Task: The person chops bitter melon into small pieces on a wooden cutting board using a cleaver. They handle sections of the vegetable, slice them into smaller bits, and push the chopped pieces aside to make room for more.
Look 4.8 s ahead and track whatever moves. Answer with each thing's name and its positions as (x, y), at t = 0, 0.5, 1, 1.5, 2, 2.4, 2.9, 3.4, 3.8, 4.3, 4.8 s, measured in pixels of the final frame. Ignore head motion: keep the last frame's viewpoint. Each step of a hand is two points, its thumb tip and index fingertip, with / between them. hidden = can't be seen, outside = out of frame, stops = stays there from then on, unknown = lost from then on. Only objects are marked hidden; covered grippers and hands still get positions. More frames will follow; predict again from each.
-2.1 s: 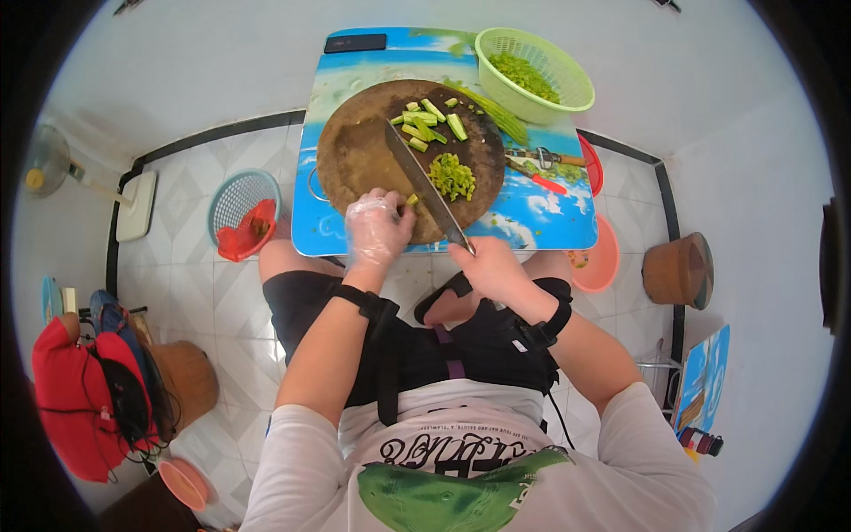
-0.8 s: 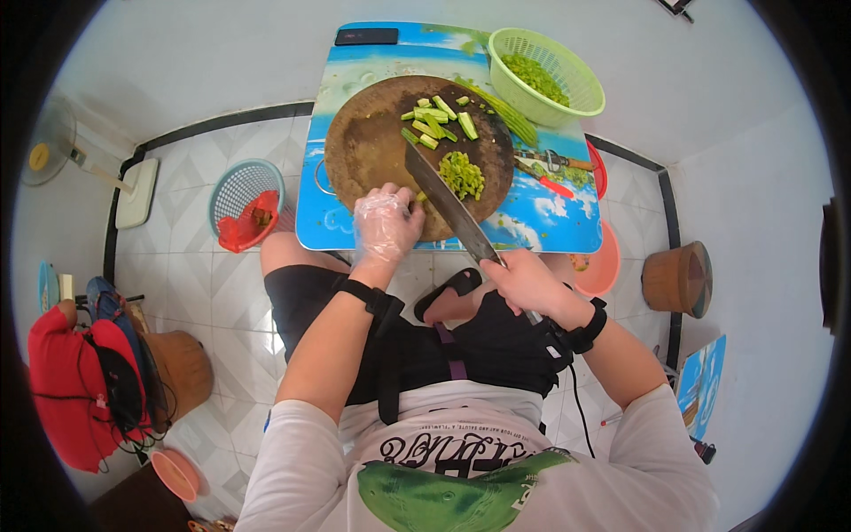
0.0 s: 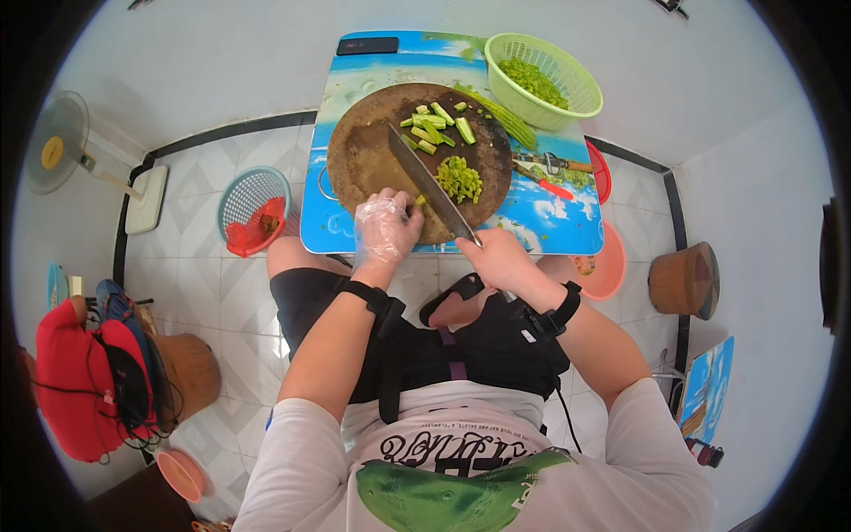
steel cleaver: (431, 186) (432, 190) (453, 216) (430, 180) (430, 189) (431, 190) (456, 227) (426, 178) (431, 185) (434, 191) (445, 209)
right hand: (459, 239)/(475, 265) (461, 245)/(478, 269) (488, 272)/(502, 296) (457, 233)/(473, 260) (458, 243)/(475, 268) (458, 244)/(475, 268) (489, 284)/(508, 308) (452, 231)/(469, 258) (458, 242)/(476, 267) (462, 249)/(479, 275) (478, 264)/(495, 288)

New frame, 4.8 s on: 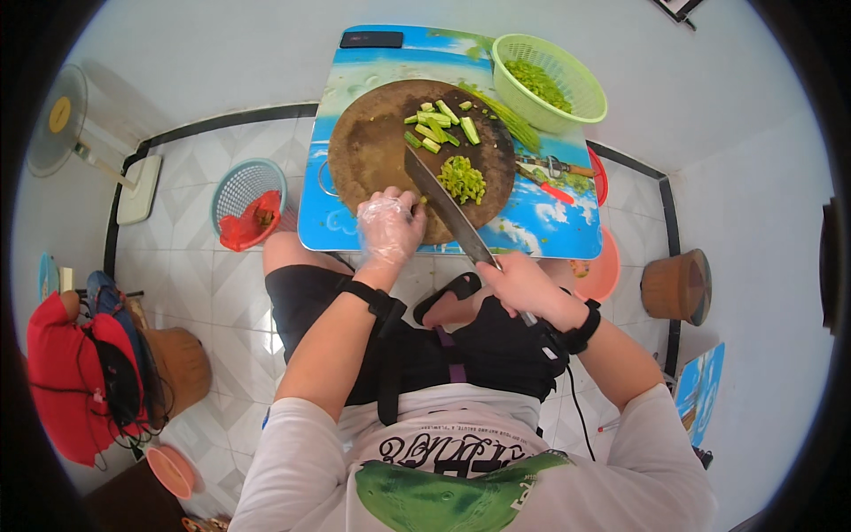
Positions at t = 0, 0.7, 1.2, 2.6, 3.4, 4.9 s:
steel cleaver: (448, 209) (434, 186) (444, 200) (432, 187) (456, 221) (450, 215)
right hand: (479, 266)/(495, 290) (460, 242)/(479, 269) (471, 256)/(487, 284) (459, 243)/(476, 272) (490, 277)/(504, 301) (479, 275)/(495, 302)

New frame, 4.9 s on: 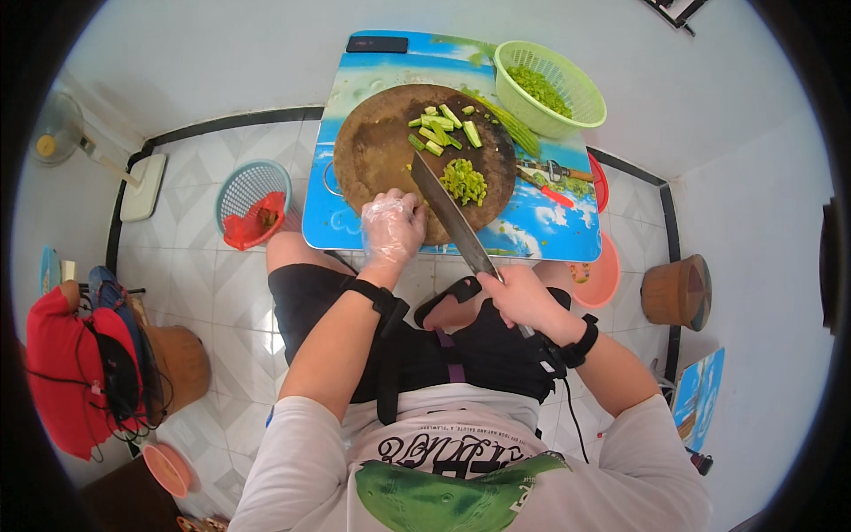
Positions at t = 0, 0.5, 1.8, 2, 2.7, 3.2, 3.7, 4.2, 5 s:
steel cleaver: (452, 217) (437, 196) (443, 202) (453, 215) (435, 190) (437, 191) (437, 191) (454, 218) (440, 188)
right hand: (479, 276)/(495, 302) (462, 250)/(476, 279) (469, 259)/(487, 284) (482, 271)/(497, 296) (459, 244)/(474, 270) (461, 247)/(477, 273) (461, 246)/(477, 274) (486, 273)/(500, 297) (464, 245)/(476, 272)

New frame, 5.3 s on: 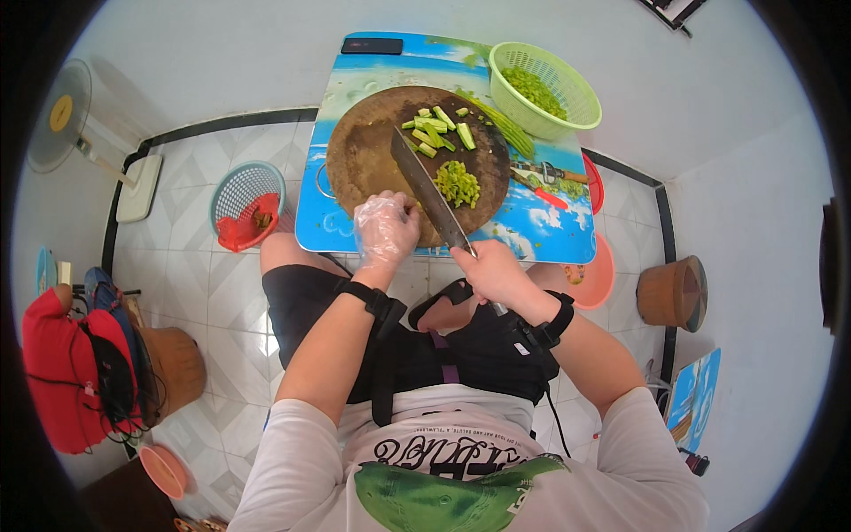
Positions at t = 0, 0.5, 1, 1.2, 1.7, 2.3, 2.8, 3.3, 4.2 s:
steel cleaver: (429, 192) (433, 199) (441, 219) (438, 185) (510, 204) (522, 224) (523, 236) (465, 222) (432, 204)
short dark green bitter melon strip: (410, 144) (410, 144) (410, 144) (410, 144) (410, 144) (411, 145) (392, 169) (398, 195) (406, 201)
left hand: (413, 209)/(406, 209) (414, 210)/(407, 210) (414, 209)/(410, 209) (414, 211)/(411, 208) (399, 183)/(396, 167) (400, 158)/(399, 141) (389, 180)/(384, 168) (390, 206)/(383, 198) (403, 212)/(395, 204)
right hand: (451, 250)/(467, 275) (460, 256)/(472, 284) (466, 276)/(482, 302) (457, 246)/(468, 274) (511, 272)/(511, 294) (518, 292)/(522, 313) (517, 305)/(515, 320) (480, 298)/(486, 315) (453, 272)/(466, 289)

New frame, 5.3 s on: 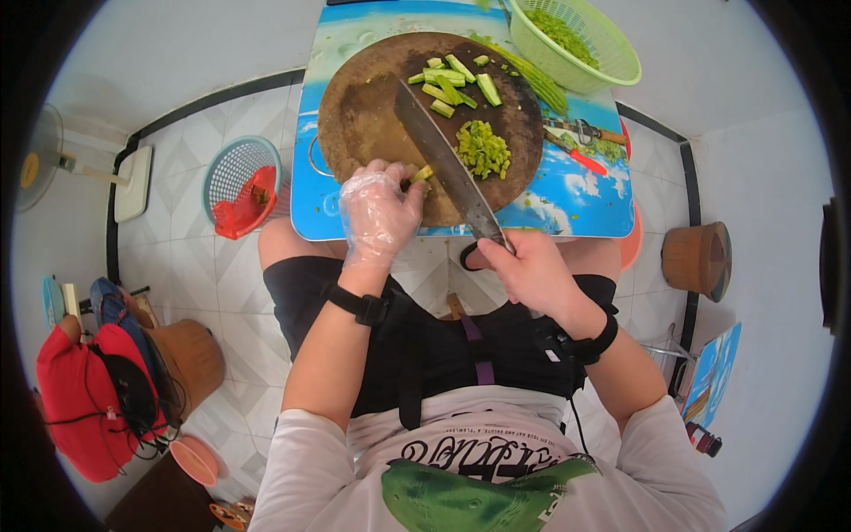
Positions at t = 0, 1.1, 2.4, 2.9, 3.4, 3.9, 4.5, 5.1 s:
steel cleaver: (445, 165) (446, 176) (421, 175) (460, 152) (442, 158) (444, 164) (447, 176) (454, 144)
right hand: (481, 244)/(497, 266) (486, 246)/(506, 274) (496, 257)/(516, 250) (488, 234)/(504, 256) (475, 235)/(494, 256) (477, 243)/(496, 262) (483, 249)/(498, 272) (484, 227)/(503, 253)

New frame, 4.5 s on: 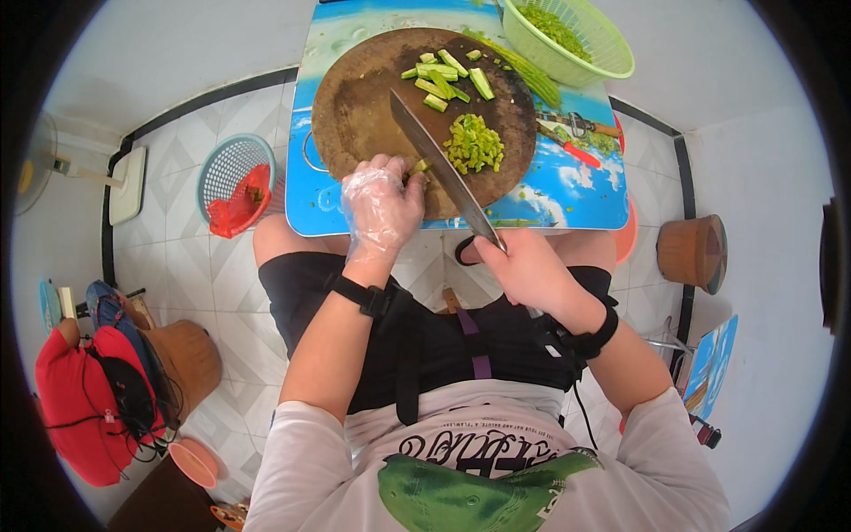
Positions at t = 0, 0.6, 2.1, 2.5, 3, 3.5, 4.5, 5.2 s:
steel cleaver: (441, 169) (448, 137) (450, 154) (439, 155) (437, 159) (454, 188) (430, 134) (434, 151)
right hand: (478, 240)/(493, 264) (478, 218)/(498, 245) (482, 239)/(497, 258) (473, 239)/(492, 259) (470, 238)/(489, 259) (489, 267)/(504, 282) (465, 208)/(483, 231) (469, 226)/(487, 246)

